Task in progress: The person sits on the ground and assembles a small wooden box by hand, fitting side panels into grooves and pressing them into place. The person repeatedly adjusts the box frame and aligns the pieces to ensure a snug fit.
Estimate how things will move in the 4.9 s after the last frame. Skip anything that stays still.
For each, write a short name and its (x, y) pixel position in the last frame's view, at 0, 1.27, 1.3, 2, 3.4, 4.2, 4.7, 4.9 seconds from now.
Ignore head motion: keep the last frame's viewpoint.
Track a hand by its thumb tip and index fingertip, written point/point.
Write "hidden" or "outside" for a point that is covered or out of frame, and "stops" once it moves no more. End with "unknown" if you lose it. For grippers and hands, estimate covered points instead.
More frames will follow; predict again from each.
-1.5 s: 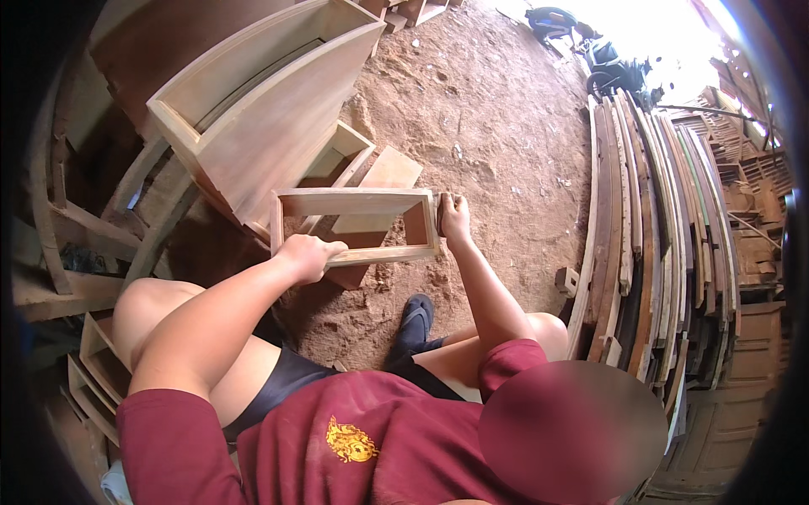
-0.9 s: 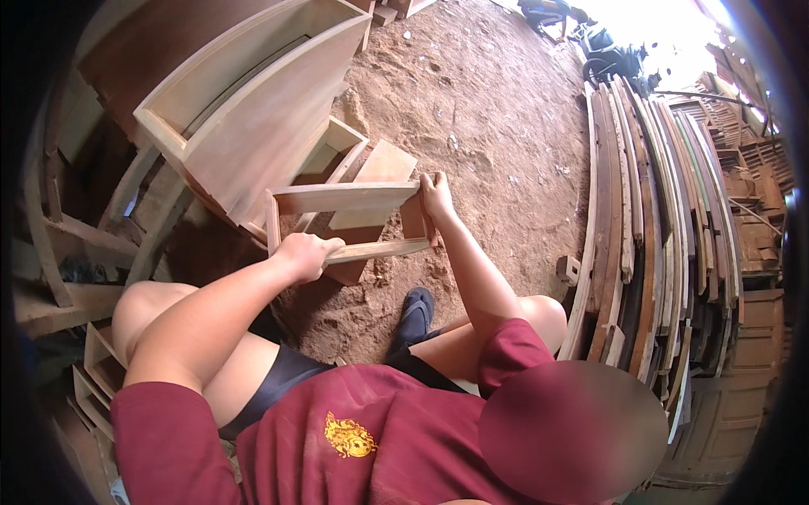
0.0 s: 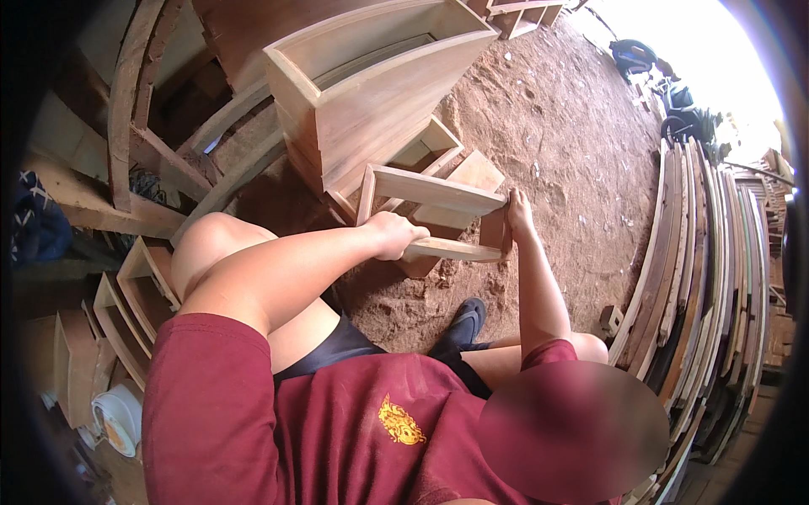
folded piece of brown sandpaper: (508, 225) (495, 218) (495, 218) (488, 222) (497, 223) stops
right hand: (512, 186)/(509, 187) (507, 183)/(508, 193) (508, 182)/(510, 192) (496, 187)/(501, 187) (508, 192)/(511, 195) stops

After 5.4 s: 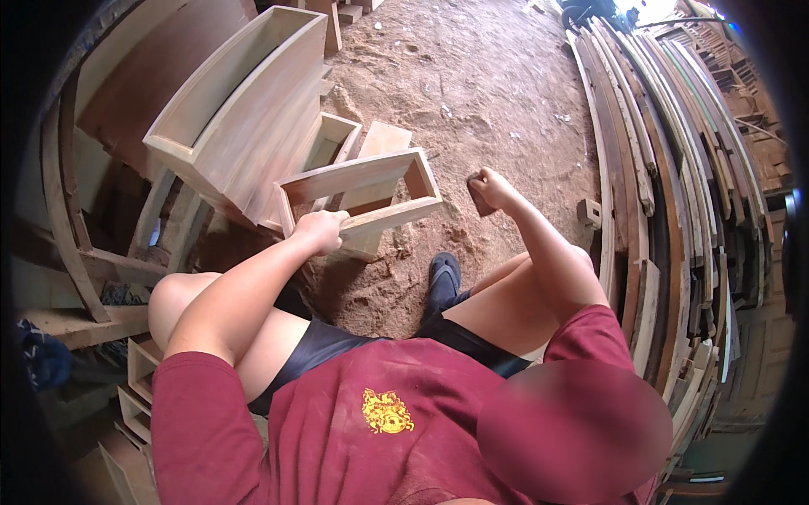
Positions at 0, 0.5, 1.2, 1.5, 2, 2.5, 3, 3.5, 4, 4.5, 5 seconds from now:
folded piece of brown sandpaper: (479, 196) (434, 194) (441, 196) (440, 185) (445, 191) (442, 193) (475, 210) (458, 189) (397, 189) (405, 210) (415, 201)
left hand: (334, 238)/(344, 218) (335, 239)/(336, 223) (340, 240)/(342, 228) (342, 238)/(350, 222) (343, 239)/(349, 226) (337, 243)/(344, 226) (338, 238)/(343, 228) (339, 240)/(340, 223) (388, 187)/(392, 192) (395, 225)/(393, 219) (397, 216)/(396, 207)
right hand: (471, 183)/(476, 185) (430, 185)/(438, 189) (439, 183)/(445, 188) (438, 175)/(446, 180) (442, 180)/(452, 186) (439, 195)/(444, 189) (465, 199)/(460, 199) (452, 177)/(447, 175) (419, 211)/(400, 202) (408, 206)/(399, 198) (413, 205)/(416, 189)

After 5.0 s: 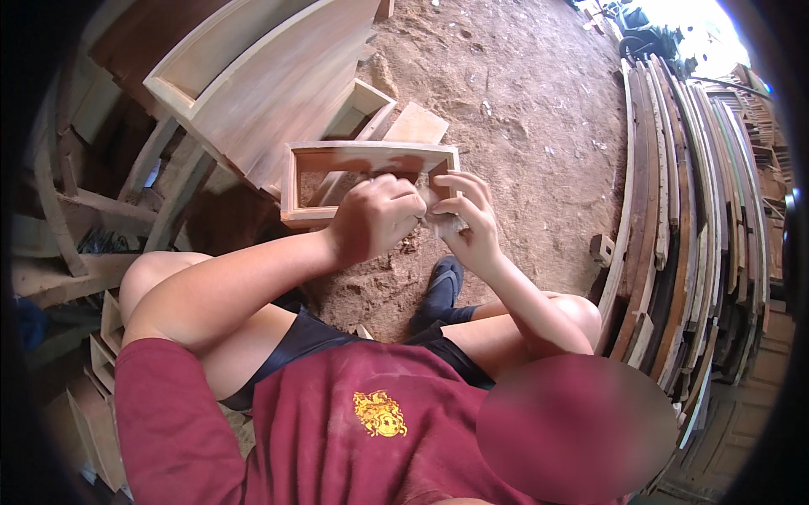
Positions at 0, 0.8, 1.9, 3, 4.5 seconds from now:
folded piece of brown sandpaper: (439, 210) (466, 220) (466, 197) (467, 208) (463, 212)
left hand: (415, 222)/(417, 212) (349, 224)/(359, 213) (352, 221)/(363, 209) (350, 223)/(361, 209) (343, 223)/(357, 206)
right hand: (435, 213)/(444, 197) (463, 208)/(470, 220) (465, 183)/(469, 194) (462, 198)/(467, 194) (457, 198)/(470, 203)

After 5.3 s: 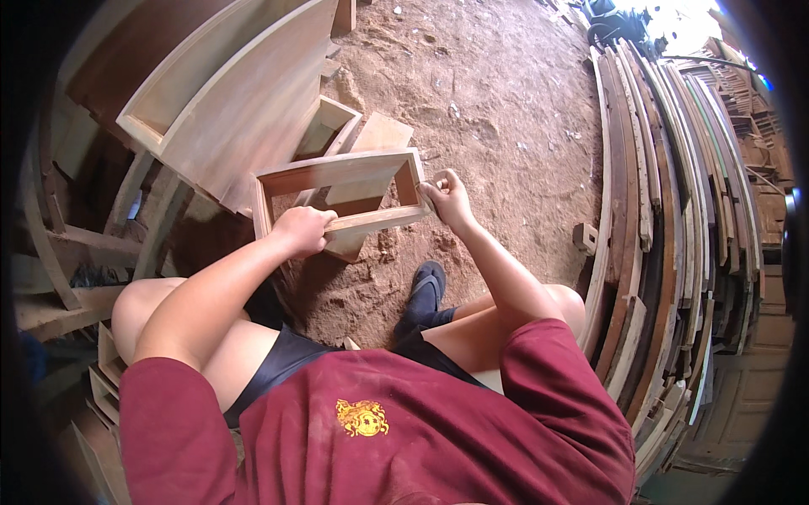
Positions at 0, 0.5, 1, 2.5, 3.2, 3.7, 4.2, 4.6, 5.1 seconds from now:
folded piece of brown sandpaper: (430, 197) (434, 204) (437, 208) (435, 224) (431, 225) (428, 205) (423, 172) (422, 182) (419, 177)
right hand: (421, 187)/(432, 183) (423, 197)/(430, 193) (423, 191)/(428, 193) (421, 208)/(424, 208) (427, 208)/(433, 220) (426, 185)/(435, 199) (419, 151)/(427, 162) (416, 159)/(431, 172) (417, 151)/(433, 159)

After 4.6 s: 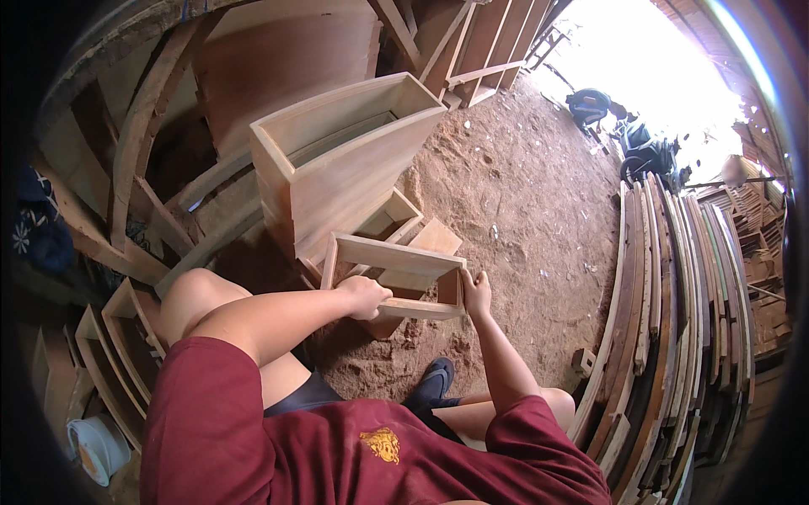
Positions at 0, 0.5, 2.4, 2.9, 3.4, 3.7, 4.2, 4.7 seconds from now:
folded piece of brown sandpaper: (463, 288) (461, 283) (465, 292) (464, 286) (462, 286) (467, 286) (476, 326) (471, 320)
right hand: (464, 268)/(472, 282) (467, 261)/(476, 271) (469, 273)/(475, 284) (473, 259)/(477, 269) (470, 261)/(472, 271) (469, 263)/(473, 274) (475, 306)/(473, 316) (466, 299)/(470, 309)

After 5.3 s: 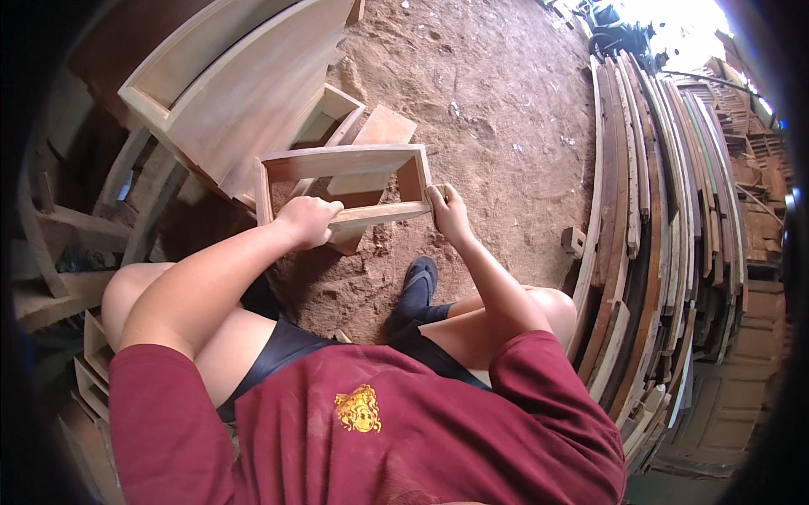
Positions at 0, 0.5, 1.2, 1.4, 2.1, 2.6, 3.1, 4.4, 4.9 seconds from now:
folded piece of brown sandpaper: (434, 203) (435, 207) (431, 222) (430, 229) (428, 221) (432, 223) (427, 226) (453, 206) (459, 160)
left hand: (322, 230)/(334, 212) (318, 230)/(329, 212) (324, 232)/(330, 216) (323, 232)/(328, 216) (322, 227)/(329, 214) (330, 224)/(334, 208) (323, 224)/(334, 206) (311, 178)/(313, 165) (313, 196)/(299, 195)
right hand: (429, 192)/(434, 200) (430, 193)/(432, 199) (428, 221)/(434, 195) (426, 226)/(432, 201) (426, 221)/(432, 196) (432, 217)/(435, 197) (428, 212)/(433, 193) (461, 213)/(456, 183) (452, 173)/(460, 142)

